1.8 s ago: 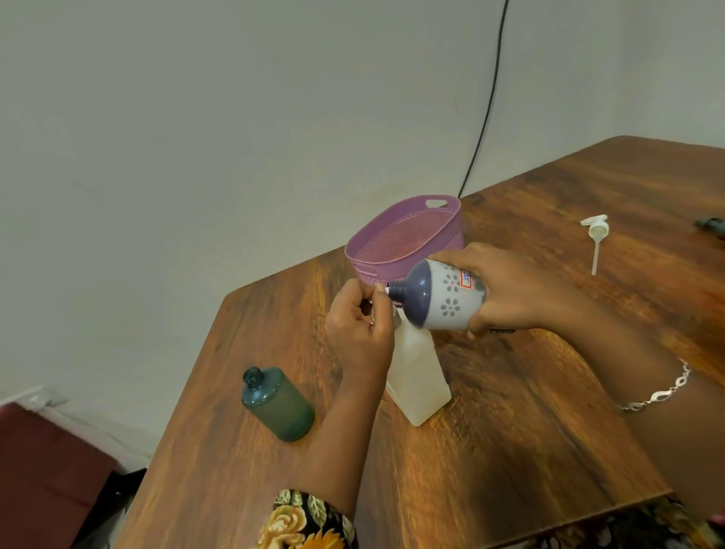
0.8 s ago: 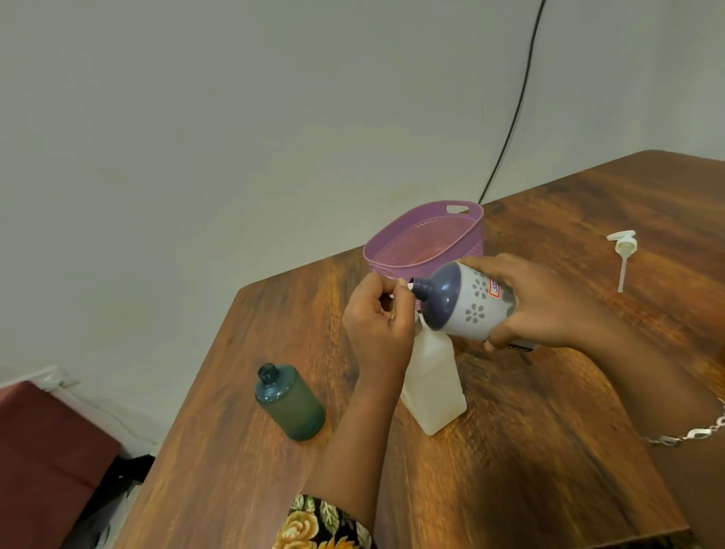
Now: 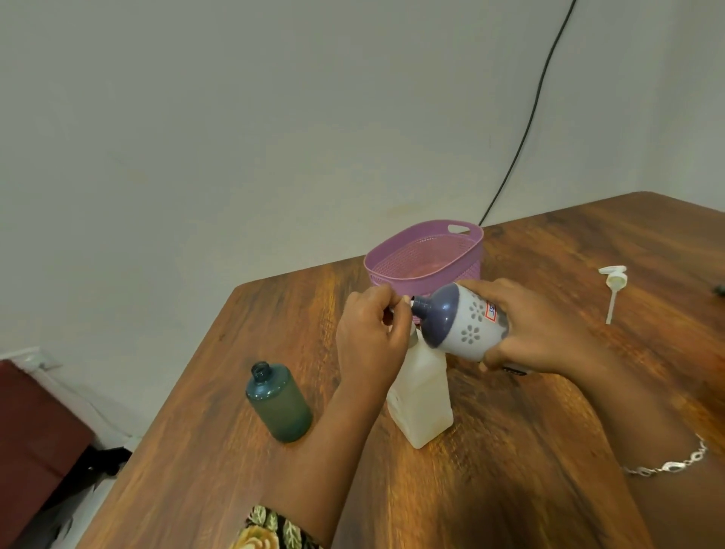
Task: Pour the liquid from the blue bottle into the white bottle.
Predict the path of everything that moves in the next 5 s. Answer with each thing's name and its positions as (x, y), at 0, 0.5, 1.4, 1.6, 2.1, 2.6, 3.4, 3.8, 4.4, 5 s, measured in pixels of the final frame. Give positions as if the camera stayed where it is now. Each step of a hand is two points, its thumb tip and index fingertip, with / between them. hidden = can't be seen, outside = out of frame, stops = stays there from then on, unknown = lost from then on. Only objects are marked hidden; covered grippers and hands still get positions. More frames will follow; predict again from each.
left hand: (403, 296)/(405, 311) (404, 328)/(396, 296) (391, 320)/(395, 311) (385, 318)/(394, 308) (390, 316)/(393, 307) (386, 314)/(394, 306) (383, 308)/(392, 306) (386, 316)/(393, 301) (386, 312)/(391, 301) (380, 310)/(388, 304)
right hand: (474, 361)/(452, 278) (463, 367)/(443, 286) (459, 368)/(446, 283) (460, 370)/(446, 283) (461, 369)/(451, 282) (461, 370)/(451, 283) (464, 371)/(450, 283) (463, 367)/(449, 278) (463, 363)/(448, 277) (457, 371)/(443, 283)

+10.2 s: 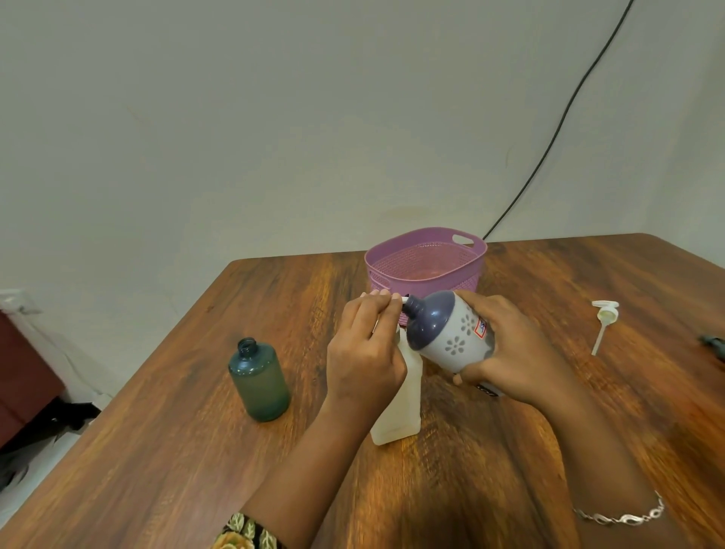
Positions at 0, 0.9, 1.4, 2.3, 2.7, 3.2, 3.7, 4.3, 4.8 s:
left hand: (386, 317)/(391, 295) (402, 306)/(393, 293) (408, 307)/(391, 295) (402, 306)/(397, 295) (394, 303)/(392, 292) (390, 301)/(389, 291) (382, 297)/(387, 295) stops

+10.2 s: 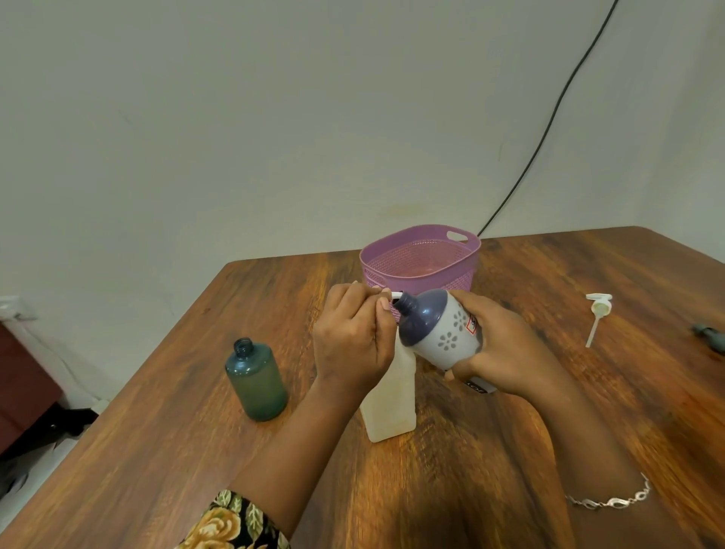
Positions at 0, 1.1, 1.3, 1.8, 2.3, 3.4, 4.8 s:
left hand: (375, 291)/(380, 292) (379, 295)/(384, 300) (378, 300)/(385, 299) (374, 297)/(385, 299) (373, 298)/(380, 287) (373, 290)/(373, 301) (376, 300)/(381, 308)
right hand: (442, 374)/(436, 292) (448, 376)/(437, 296) (447, 375)/(435, 297) (445, 373)/(436, 295) (451, 367)/(438, 290) stops

